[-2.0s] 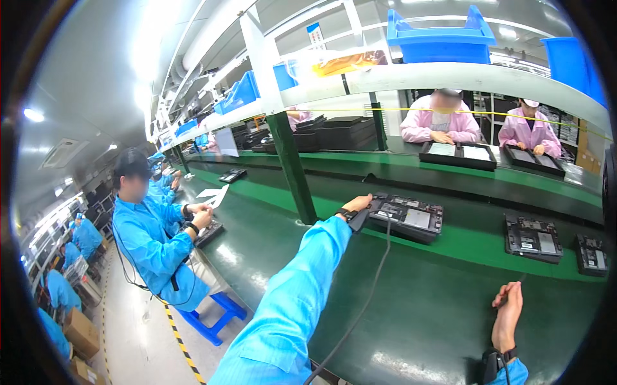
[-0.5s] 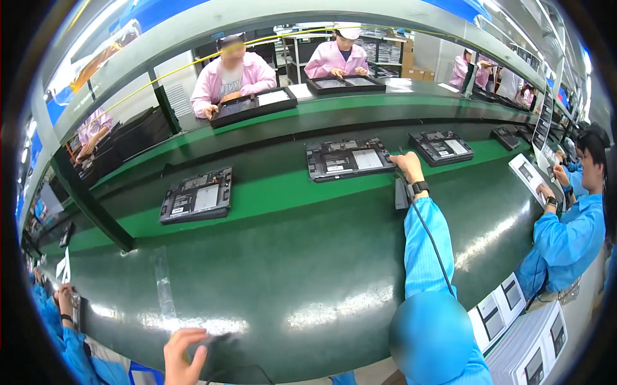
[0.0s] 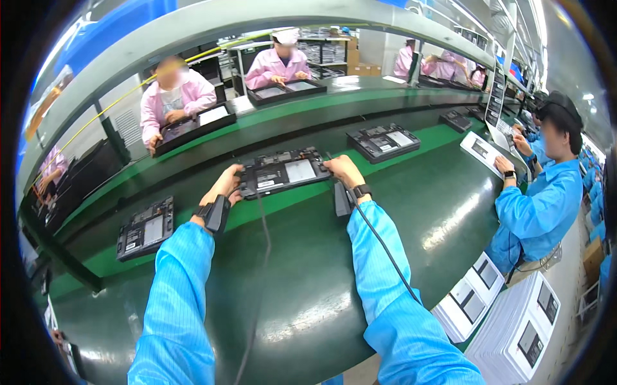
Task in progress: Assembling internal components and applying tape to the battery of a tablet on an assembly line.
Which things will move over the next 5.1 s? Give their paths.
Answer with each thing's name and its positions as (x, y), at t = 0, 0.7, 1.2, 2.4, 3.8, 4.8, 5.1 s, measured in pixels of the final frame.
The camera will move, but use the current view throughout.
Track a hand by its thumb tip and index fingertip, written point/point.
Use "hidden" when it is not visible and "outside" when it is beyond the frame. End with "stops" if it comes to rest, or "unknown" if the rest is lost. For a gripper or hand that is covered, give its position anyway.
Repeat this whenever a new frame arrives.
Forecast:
open tablet with exposed battery: (282, 173) (208, 235) (199, 359) (211, 359) stops
black tweezers: (329, 158) (285, 203) (287, 344) (242, 378) (230, 369) (215, 352) (216, 345)
left hand: (240, 165)/(242, 176) (165, 238)/(180, 240) outside/(165, 370) outside outside/(204, 371) (198, 383)/(201, 366) (199, 381)/(203, 366)
right hand: (323, 162)/(331, 171) (278, 220)/(278, 215) (278, 351)/(276, 341) (240, 380)/(235, 378) (232, 367)/(216, 368) (209, 377)/(211, 355) (218, 357)/(208, 342)

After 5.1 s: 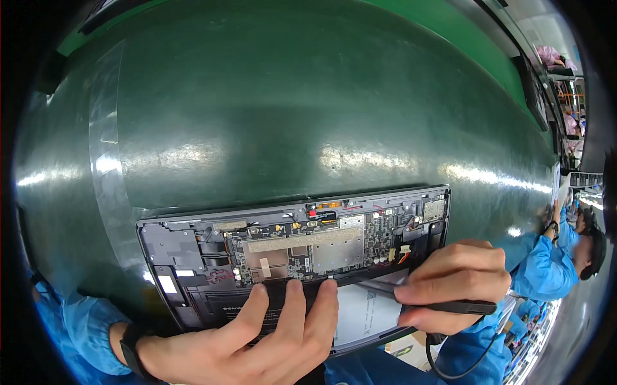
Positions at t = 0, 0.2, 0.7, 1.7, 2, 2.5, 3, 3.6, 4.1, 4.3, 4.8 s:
black tweezers: (434, 301) (410, 285) (409, 274) (404, 271) (401, 271) (406, 268) (400, 269) (368, 363) (355, 356) (348, 349) (445, 315)
left hand: (300, 342)/(307, 303) (288, 339)/(297, 303) (291, 342)/(294, 304) (299, 340)/(303, 303) (302, 337)/(315, 298) (309, 339)/(318, 300) (295, 344)/(300, 304) (300, 337)/(307, 297) (304, 336)/(312, 303) (301, 330)/(313, 303) (296, 332)/(317, 302)
right hand: (398, 312)/(402, 287) (397, 299)/(397, 271) (413, 280)/(409, 259) (403, 272)/(392, 264) (404, 268)/(391, 263) (408, 265)/(396, 261) (411, 267)/(406, 275) (356, 315)/(352, 288) (351, 299)/(345, 275) (352, 298)/(344, 272) (407, 281)/(424, 250)

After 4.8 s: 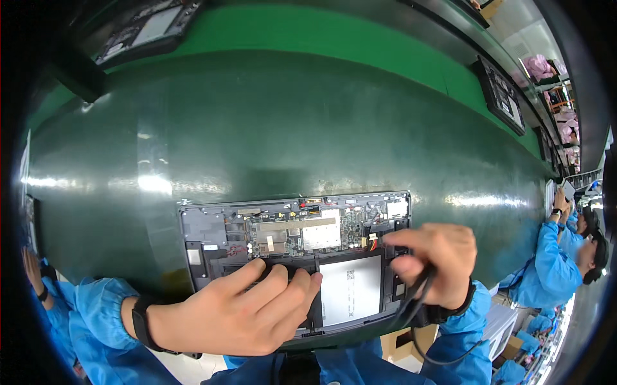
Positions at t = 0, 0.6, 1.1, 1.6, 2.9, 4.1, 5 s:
black tweezers: (415, 294) (309, 383) (228, 281) (199, 207) (207, 225) (388, 283) (434, 281)
small yellow tape piece: hidden hidden hidden hidden (158, 287) (323, 300) (331, 304)
left hand: (288, 312)/(305, 283) (290, 379)/(285, 367) (202, 322)/(156, 295) (213, 281)/(168, 220) (212, 288)/(165, 225) (292, 326)/(329, 285) (229, 333)/(230, 303)
right hand: (378, 264)/(388, 236) outside/(304, 377) (210, 299)/(211, 284) (187, 217)/(196, 202) (200, 225)/(207, 209) (380, 275)/(377, 264) (430, 280)/(420, 256)

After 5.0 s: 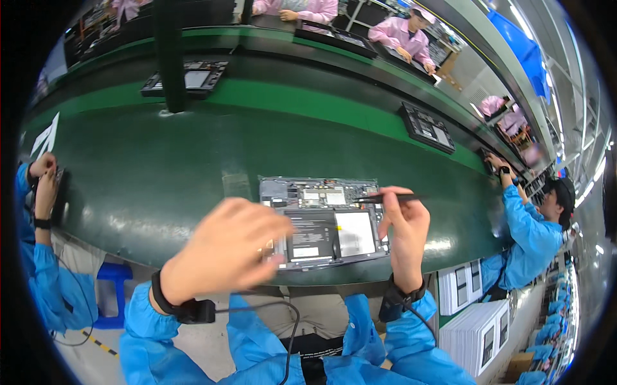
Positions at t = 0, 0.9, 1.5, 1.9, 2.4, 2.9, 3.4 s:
black tweezers: (388, 198) (252, 196) (254, 199) (274, 177) (402, 164) (385, 183) (382, 185)
small yellow tape piece: hidden hidden hidden (249, 201) (381, 182) (369, 203) (368, 206)
left hand: (273, 260)/(284, 222) (254, 245)/(231, 198) (255, 245)/(233, 197) (255, 245)/(234, 193) (343, 224)/(344, 190) (357, 249)/(370, 217) (351, 254)/(365, 224)
right hand: (384, 193)/(377, 190) (243, 204)/(246, 199) (244, 207)/(246, 203) (268, 181)/(265, 180) (398, 163)/(391, 165) (381, 182)/(376, 186) (375, 186)/(373, 191)

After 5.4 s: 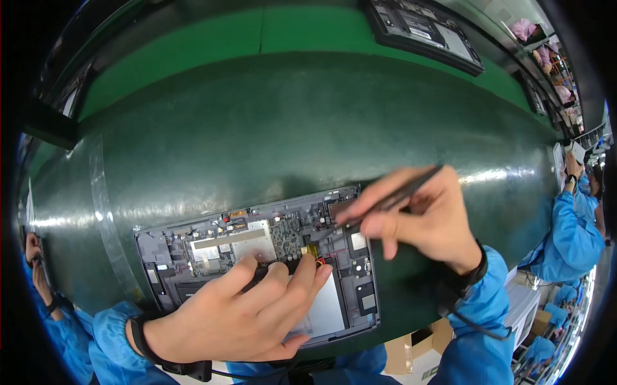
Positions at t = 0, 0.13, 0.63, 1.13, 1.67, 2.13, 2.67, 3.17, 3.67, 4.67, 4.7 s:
open tablet with exposed battery: (260, 271) (260, 271) (260, 271) (260, 271) (260, 271) (260, 271) (251, 264) (207, 133) (160, 41) stops
open tablet with exposed battery: (424, 33) (424, 33) (424, 33) (424, 33) (424, 33) (424, 33) (424, 33) (424, 33) (424, 33) (274, 227) (286, 226)
black tweezers: (384, 203) (379, 221) (388, 222) (368, 215) (393, 168) (388, 151) (391, 200) (420, 131) (466, 63) (422, 237) (424, 238)
left hand: (301, 333)/(316, 274) (302, 335)/(318, 275) (306, 333)/(325, 277) (282, 324)/(305, 275) (273, 295)/(312, 260) (273, 262)/(315, 252) (144, 290)/(172, 275) (109, 126)/(137, 130) (131, 32)/(140, 36) (182, 303)/(187, 253) (184, 305)/(185, 253)
right hand: (355, 215)/(352, 209) (354, 239)/(350, 228) (363, 245)/(357, 229) (345, 235)/(336, 221) (376, 177)/(364, 167) (383, 149)/(366, 146) (375, 184)/(361, 194) (414, 143)/(394, 157) (456, 63)/(453, 65) (408, 239)/(407, 230) (407, 240)/(407, 229)

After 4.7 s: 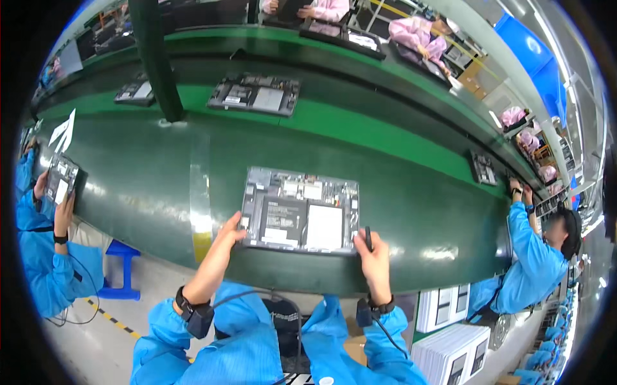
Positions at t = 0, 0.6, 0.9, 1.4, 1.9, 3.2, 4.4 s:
black tweezers: (368, 239) (357, 189) (352, 216) (338, 223) (345, 220) (346, 220) (372, 207)
left hand: (237, 233)/(238, 216) (291, 258)/(306, 232) (292, 260)/(307, 230) (291, 259)/(304, 234) (292, 256)/(303, 234) (299, 250)/(312, 226) (306, 254)/(312, 234)
right hand: (358, 236)/(360, 234) (349, 192)/(346, 190) (334, 219)/(335, 209) (326, 235)/(326, 212) (330, 229)/(331, 209) (333, 227)/(332, 210) (349, 226)/(347, 209)

